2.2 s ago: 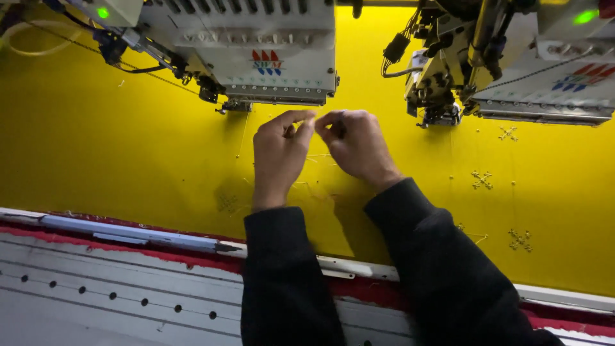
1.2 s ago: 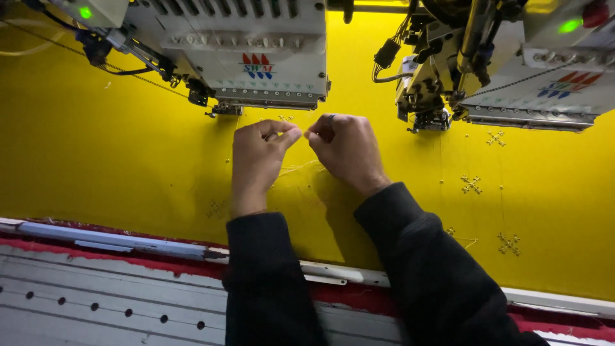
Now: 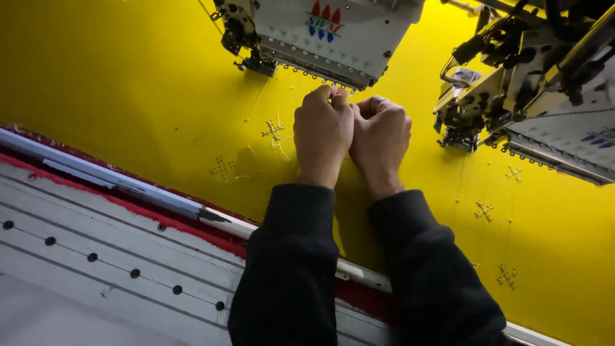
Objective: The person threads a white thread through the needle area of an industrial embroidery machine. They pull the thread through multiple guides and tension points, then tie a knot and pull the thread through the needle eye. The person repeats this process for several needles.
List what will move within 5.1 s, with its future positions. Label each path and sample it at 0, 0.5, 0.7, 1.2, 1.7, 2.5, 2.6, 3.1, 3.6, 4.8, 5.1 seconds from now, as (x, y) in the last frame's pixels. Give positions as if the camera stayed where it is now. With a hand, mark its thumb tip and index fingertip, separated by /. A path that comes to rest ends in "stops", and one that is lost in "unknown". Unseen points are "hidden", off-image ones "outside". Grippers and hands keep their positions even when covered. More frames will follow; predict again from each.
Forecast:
white thread: (350, 102) (353, 103) (353, 103) (351, 104) (353, 103) (354, 105) (354, 105) (352, 104) (340, 116) (331, 118) (336, 114)
left hand: (340, 94)/(338, 91) (340, 93)/(340, 92) (342, 94)/(341, 91) (341, 95)/(340, 91) (342, 94)/(341, 91) (343, 95)/(342, 92) (342, 96)/(342, 92) (343, 94)/(342, 92) (346, 98)/(348, 120) (325, 114)/(322, 134) (329, 107)/(330, 111)
right hand: (352, 107)/(347, 109) (354, 109)/(347, 111) (354, 109)/(348, 110) (354, 109)/(347, 110) (353, 108)/(346, 110) (356, 110)/(348, 110) (355, 108)/(348, 111) (354, 106)/(348, 110) (322, 140)/(324, 136) (334, 129)/(332, 120) (334, 119)/(337, 118)

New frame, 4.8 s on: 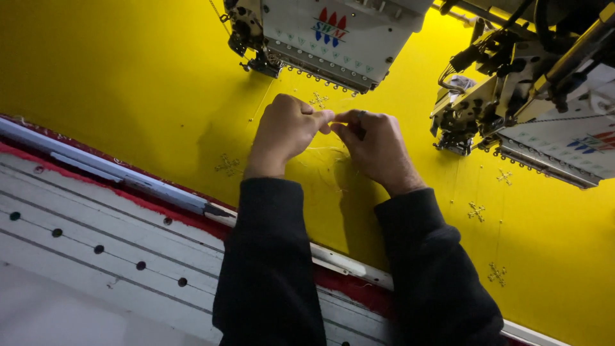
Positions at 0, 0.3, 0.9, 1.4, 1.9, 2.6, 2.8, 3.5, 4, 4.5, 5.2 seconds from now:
white thread: (332, 119) (337, 115) (352, 107) (351, 107) (351, 107) (352, 104) (355, 102) (347, 99) (351, 100) (334, 122) (338, 124)
left hand: (326, 115)/(323, 134) (330, 109)/(331, 112) (345, 99)/(348, 92) (345, 100)/(346, 93) (344, 98)/(345, 92) (344, 96)/(348, 91) (348, 95)/(350, 92) (345, 98)/(352, 93) (350, 99)/(344, 93) (330, 95)/(334, 98) (307, 89)/(306, 99)
right hand: (335, 130)/(333, 121) (335, 120)/(337, 119) (358, 113)/(357, 117) (357, 113)/(356, 115) (358, 114)/(356, 116) (357, 108)/(355, 112) (355, 105)/(354, 109) (352, 114)/(359, 101) (346, 117)/(354, 107) (348, 116)/(356, 109) (348, 116)/(356, 103)

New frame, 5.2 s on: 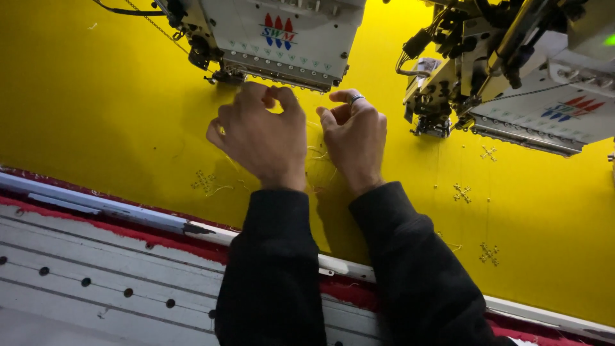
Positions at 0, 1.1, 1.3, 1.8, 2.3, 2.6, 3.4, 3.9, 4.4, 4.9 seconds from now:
white thread: (309, 123) (324, 96) (325, 95) (309, 100) (299, 98) (282, 95) (307, 150) (290, 139) (304, 123) (324, 97)
left hand: (273, 93)/(273, 102) (321, 99)/(317, 90) (320, 99)/(314, 92) (308, 101)/(301, 97) (293, 94)/(293, 94) (278, 95)/(273, 95) (305, 128)/(299, 151) (290, 113)/(287, 140) (300, 111)/(297, 119) (322, 100)/(317, 100)
right hand: (321, 112)/(328, 98) (319, 115)/(326, 95) (317, 114)/(327, 93) (317, 117)/(325, 95) (322, 109)/(328, 91) (321, 108)/(323, 89) (319, 104)/(310, 94) (300, 135)/(287, 131) (308, 120)/(310, 119) (341, 111)/(340, 114)

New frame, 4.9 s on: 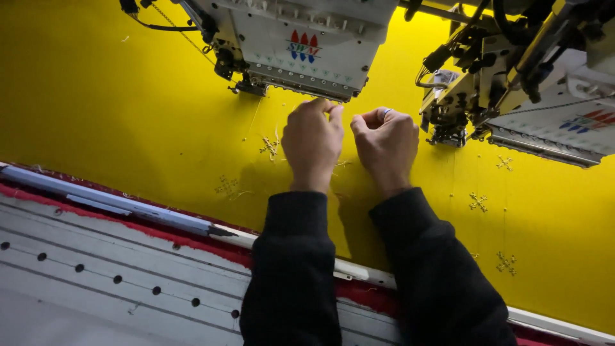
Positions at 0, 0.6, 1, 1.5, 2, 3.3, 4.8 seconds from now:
white thread: (341, 109) (342, 110) (336, 116) (337, 114) (336, 111) (338, 108) (324, 106)
left hand: (339, 111)/(334, 111) (334, 109)/(334, 103) (327, 123)/(331, 122) (330, 113)/(332, 106) (331, 108)/(332, 101) (331, 108)/(329, 100) (324, 114)/(298, 99)
right hand: (357, 122)/(356, 124) (351, 118)/(347, 118) (347, 116)/(343, 116) (342, 118)/(339, 119) (343, 115)/(340, 114) (348, 119)/(338, 109) (346, 126)/(339, 109)

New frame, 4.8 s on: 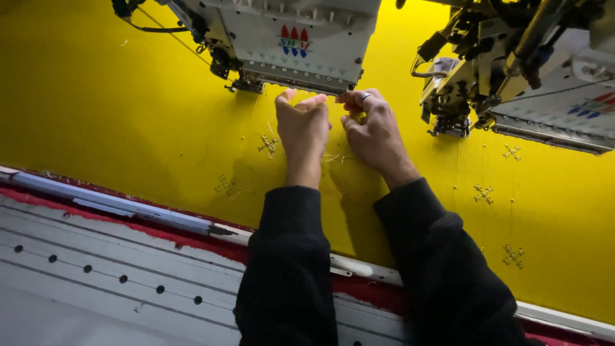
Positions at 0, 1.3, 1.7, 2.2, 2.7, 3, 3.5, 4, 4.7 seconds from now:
white thread: (322, 98) (301, 105) (282, 130) (308, 146) (297, 106) (295, 96) (295, 57) outside outside
left hand: (321, 106)/(295, 92) (291, 109)/(303, 106) (236, 171)/(243, 172) (296, 153)/(283, 167) (296, 103)/(300, 129) (293, 99)/(296, 106) (295, 61)/(285, 51) outside outside
right hand: (345, 117)/(337, 101) (359, 107)/(356, 101) (336, 119)/(326, 116) (349, 107)/(336, 87) (302, 126)/(304, 97) (279, 8)/(279, 7) outside outside outside

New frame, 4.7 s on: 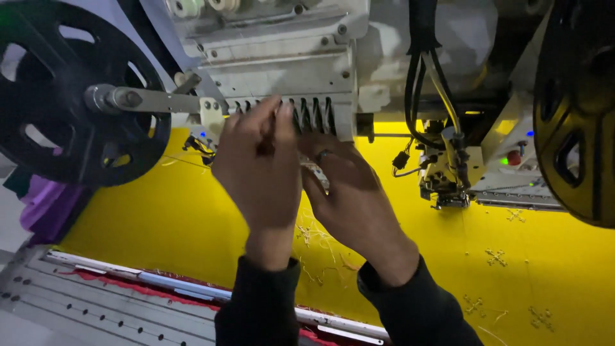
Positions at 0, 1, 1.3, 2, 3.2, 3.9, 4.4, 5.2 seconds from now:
white thread: (284, 104) (306, 199) (286, 173) (292, 187) (302, 190) (309, 179) (311, 173) (321, 166)
left hand: (284, 109)/(293, 118) (302, 203)/(300, 208) (279, 178)/(287, 174) (290, 192)/(290, 185) (294, 194)/(304, 216) (299, 182)/(302, 184) (304, 178)/(309, 176) (309, 174)/(317, 163)
right hand: (303, 170)/(297, 152) (309, 155)/(308, 150) (322, 161)/(313, 153) (321, 168)/(318, 160) (309, 197)/(302, 180) (319, 182)/(322, 177) (322, 177)/(325, 176) (337, 166)/(344, 173)

